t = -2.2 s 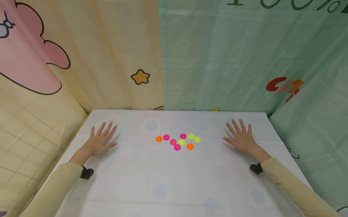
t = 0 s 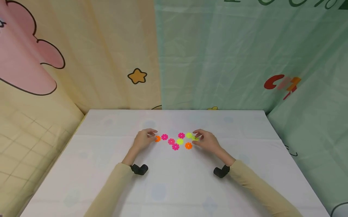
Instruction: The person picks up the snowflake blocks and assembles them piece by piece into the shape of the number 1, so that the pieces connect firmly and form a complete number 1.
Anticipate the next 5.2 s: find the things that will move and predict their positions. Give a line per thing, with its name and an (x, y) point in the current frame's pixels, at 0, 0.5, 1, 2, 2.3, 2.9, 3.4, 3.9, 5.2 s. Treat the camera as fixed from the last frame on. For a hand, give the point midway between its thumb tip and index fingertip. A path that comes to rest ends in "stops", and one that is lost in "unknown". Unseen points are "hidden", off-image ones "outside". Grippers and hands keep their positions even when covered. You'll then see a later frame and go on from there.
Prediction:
orange snowflake block: (158, 139) (158, 138) (158, 138) (157, 138) (160, 135) (166, 133) (169, 133) (172, 132) (173, 133)
orange snowflake block: (189, 146) (189, 146) (189, 146) (189, 145) (189, 145) (182, 135) (179, 131) stops
left hand: (155, 136) (156, 137) (156, 139) (156, 138) (158, 136) (164, 133) (167, 132) (169, 132) (171, 133)
right hand: (192, 138) (189, 143) (188, 146) (189, 146) (189, 145) (182, 135) (179, 130) (178, 128) (178, 132)

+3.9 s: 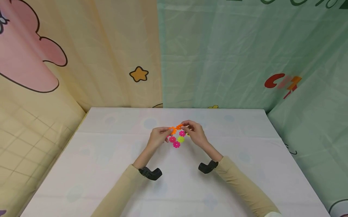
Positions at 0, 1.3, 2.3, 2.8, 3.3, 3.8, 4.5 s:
orange snowflake block: (173, 130) (174, 131) (174, 133) (175, 134) (175, 132) (173, 132) (166, 133)
orange snowflake block: (179, 127) (179, 129) (179, 130) (179, 131) (180, 129) (178, 130) (171, 131)

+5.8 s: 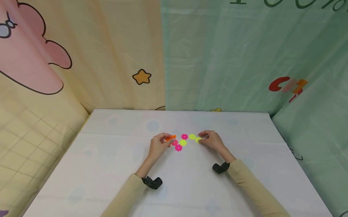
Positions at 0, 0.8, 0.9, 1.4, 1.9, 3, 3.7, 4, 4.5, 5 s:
orange snowflake block: (168, 139) (169, 139) (169, 139) (171, 138) (175, 139) (175, 137) (175, 137) (175, 139) (173, 139) (168, 137)
orange snowflake block: (173, 137) (175, 137) (175, 137) (176, 137) (181, 136) (179, 135) (180, 135) (179, 136) (177, 136) (171, 134)
yellow-green snowflake block: (198, 140) (200, 141) (200, 140) (195, 136) (187, 133) (185, 132) (185, 131) (185, 132) (182, 132) (175, 132)
left hand: (172, 139) (173, 139) (174, 140) (176, 140) (179, 139) (180, 137) (181, 137) (182, 136) (179, 135) (174, 134)
right hand: (198, 139) (200, 140) (200, 139) (194, 135) (187, 131) (185, 131) (184, 130) (185, 130) (185, 128) (190, 130)

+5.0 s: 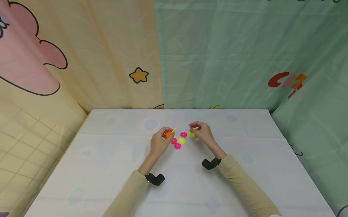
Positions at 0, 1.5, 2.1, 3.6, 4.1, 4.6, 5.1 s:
yellow-green snowflake block: (191, 134) (191, 134) (191, 133) (183, 128) (182, 128) stops
right hand: (188, 128) (190, 135) (191, 133) (182, 127) stops

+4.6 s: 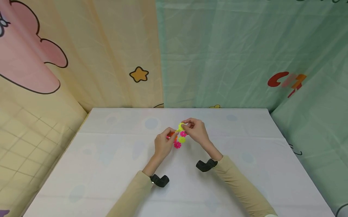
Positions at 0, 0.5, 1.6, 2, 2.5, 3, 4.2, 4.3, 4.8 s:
orange snowflake block: (170, 137) (170, 136) (167, 136) (168, 137) (162, 139) (156, 141) hidden hidden hidden
yellow-green snowflake block: (177, 132) (177, 130) (174, 131) (173, 131) (165, 131) (157, 129) (157, 129) (158, 129) (160, 126)
yellow-green snowflake block: (181, 127) (180, 126) (178, 128) (176, 129) (170, 127) (161, 126) (162, 125) (162, 125) (164, 123)
left hand: (176, 133) (176, 133) (174, 131) (174, 132) (167, 131) (160, 128) (160, 126) (161, 126) (163, 124)
right hand: (180, 125) (180, 125) (179, 125) (178, 126) (176, 127) (174, 129) (165, 134) stops

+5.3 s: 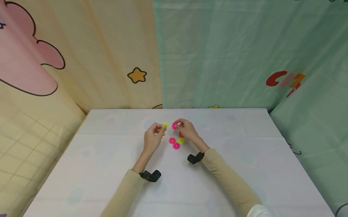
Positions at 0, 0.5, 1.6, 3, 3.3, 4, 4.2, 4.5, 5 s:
yellow-green snowflake block: (163, 133) hidden hidden (170, 134) stops
yellow-green snowflake block: (165, 126) (171, 127) (174, 129) (176, 128) (176, 128) (176, 128) stops
left hand: (164, 128) (170, 130) (174, 131) (174, 130) stops
right hand: (174, 125) (178, 121) (177, 122) (179, 123) stops

